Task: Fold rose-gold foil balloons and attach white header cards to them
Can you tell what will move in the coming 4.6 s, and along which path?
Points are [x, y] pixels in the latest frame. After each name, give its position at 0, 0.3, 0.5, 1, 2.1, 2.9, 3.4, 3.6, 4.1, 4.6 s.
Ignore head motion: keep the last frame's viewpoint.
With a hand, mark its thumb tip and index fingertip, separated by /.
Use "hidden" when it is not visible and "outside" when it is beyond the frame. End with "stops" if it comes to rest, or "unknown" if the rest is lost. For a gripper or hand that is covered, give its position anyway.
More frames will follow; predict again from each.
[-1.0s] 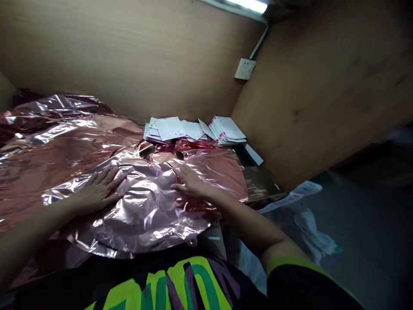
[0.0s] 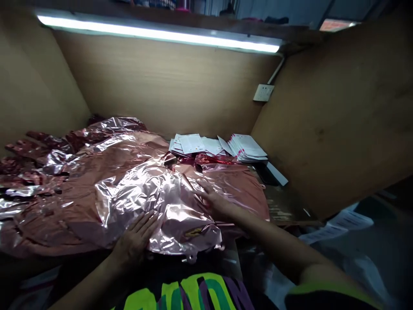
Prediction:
rose-gold foil balloon: [165, 209] [175, 191] [190, 205] [194, 189] [192, 191] [193, 199] [189, 202] [191, 200] [191, 195] [186, 201]
left hand: [151, 243]/[160, 220] [114, 207]/[122, 192] [148, 214]/[162, 206] [165, 205]/[172, 207] [173, 191]/[170, 183] [184, 221]/[193, 215] unknown

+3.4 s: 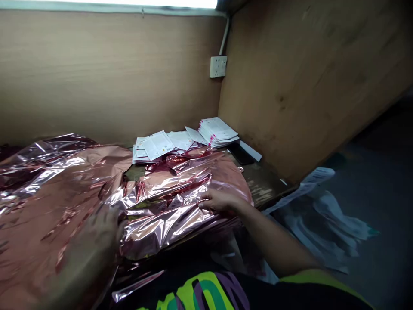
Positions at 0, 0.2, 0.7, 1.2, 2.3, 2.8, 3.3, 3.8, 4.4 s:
rose-gold foil balloon: [166, 222] [169, 217] [165, 214] [162, 222] [173, 200] [175, 206] [171, 210] [175, 209] [171, 218]
right hand: [199, 207]/[205, 210] [198, 205]/[204, 207] [196, 200]/[198, 202] [190, 195]/[192, 197] [177, 203]/[177, 192] [176, 213]/[172, 198] [185, 197]/[183, 189] [170, 197]/[171, 192] [190, 237]/[180, 233]

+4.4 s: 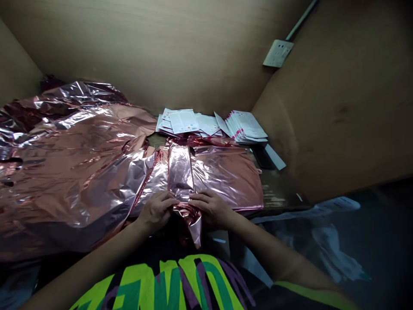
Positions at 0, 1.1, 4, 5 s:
rose-gold foil balloon: [183, 189] [172, 204] [229, 175] [234, 147]
white printed header card pouch: [250, 126] [250, 126] [262, 121] [210, 154]
left hand: [174, 205]/[181, 204] [151, 227]/[162, 203] [246, 129]/[240, 125] [222, 153]/[216, 138]
right hand: [197, 211]/[188, 205] [182, 216]/[170, 209] [265, 154]/[247, 147] [249, 144]/[242, 144]

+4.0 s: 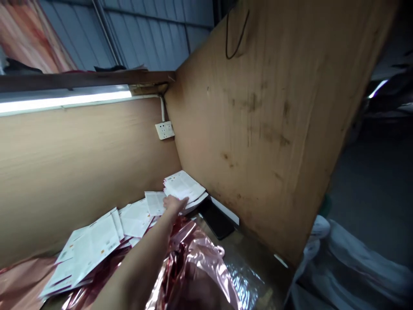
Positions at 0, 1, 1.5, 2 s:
rose-gold foil balloon: [194, 280] [126, 308] hidden hidden
white printed header card pouch: [185, 187] outside hidden hidden
left hand: [181, 197]/[174, 195] outside/[96, 305] unknown
right hand: [174, 289]/[158, 274] [148, 282]/[148, 274] unknown

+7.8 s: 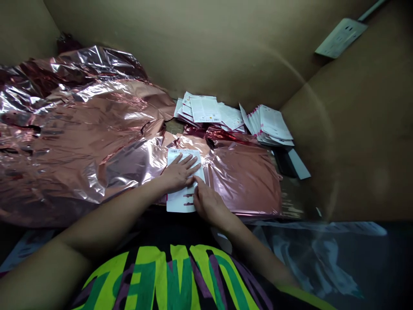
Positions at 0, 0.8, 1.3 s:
left hand: [196, 178]/[200, 166] [196, 177]/[202, 166] [179, 221]/[184, 202]
right hand: [198, 200]/[193, 180] [197, 196]/[191, 186] [198, 210]/[193, 206]

